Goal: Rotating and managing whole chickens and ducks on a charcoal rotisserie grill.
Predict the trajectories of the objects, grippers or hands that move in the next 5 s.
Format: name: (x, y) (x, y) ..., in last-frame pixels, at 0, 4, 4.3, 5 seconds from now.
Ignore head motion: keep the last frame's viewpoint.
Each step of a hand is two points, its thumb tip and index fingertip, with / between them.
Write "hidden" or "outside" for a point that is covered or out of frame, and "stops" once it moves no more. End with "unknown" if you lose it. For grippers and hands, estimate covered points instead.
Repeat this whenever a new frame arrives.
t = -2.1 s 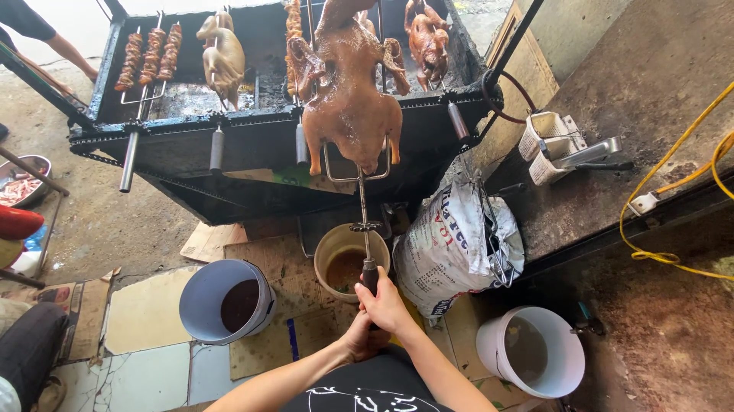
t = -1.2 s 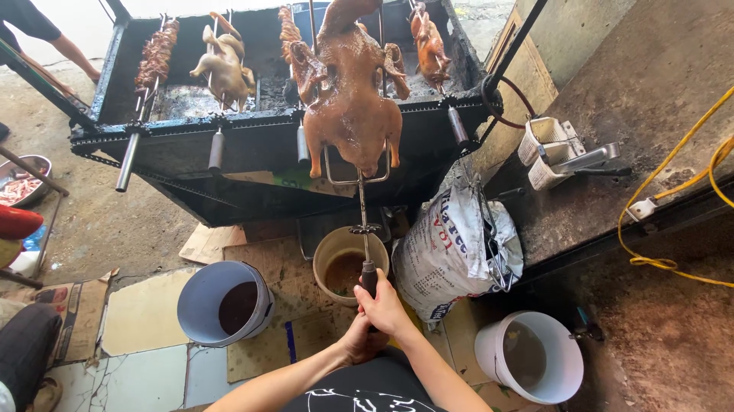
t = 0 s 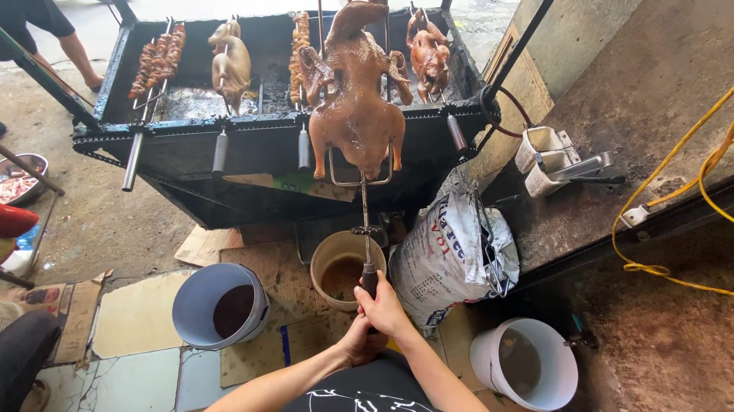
glazed whole duck on a spit: (357, 105) hidden hidden (325, 189)
left hand: (382, 316)/(377, 325) outside outside outside

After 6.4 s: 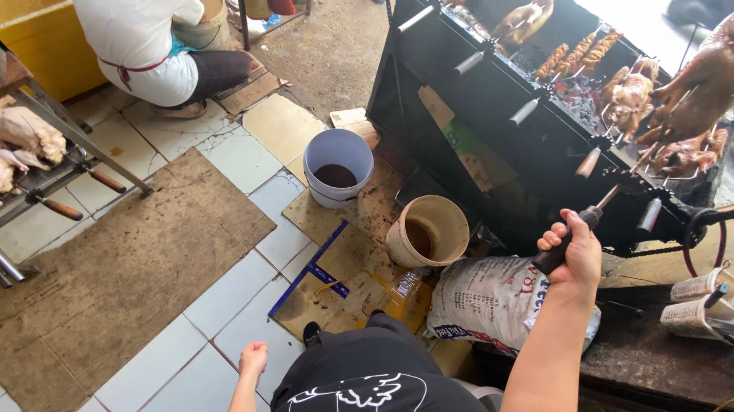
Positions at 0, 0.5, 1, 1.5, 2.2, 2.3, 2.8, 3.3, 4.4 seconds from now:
glazed whole duck on a spit: (694, 97) (703, 92) (659, 101) (702, 140) (661, 180) (656, 185) (609, 221) (587, 222) (640, 93)
browned whole chicken on a spit: (630, 97) (630, 97) (630, 97) (630, 97) (630, 97) (636, 85) (696, 11) outside outside
left hand: (265, 345)/(267, 345) (364, 274)/(368, 273) (490, 259)/(490, 261) (500, 239)/(499, 246) (567, 167)/(558, 172) (566, 167)/(561, 171) (589, 79)/(581, 75) (528, 21)/(524, 19) outside
right hand: (571, 213)/(567, 214) (538, 222)/(540, 226) (497, 219)/(497, 223) (531, 264)/(532, 267) (498, 299)/(512, 314) (495, 302)/(502, 312) (481, 308)/(485, 314) (454, 297)/(457, 305) (564, 171)/(563, 176)

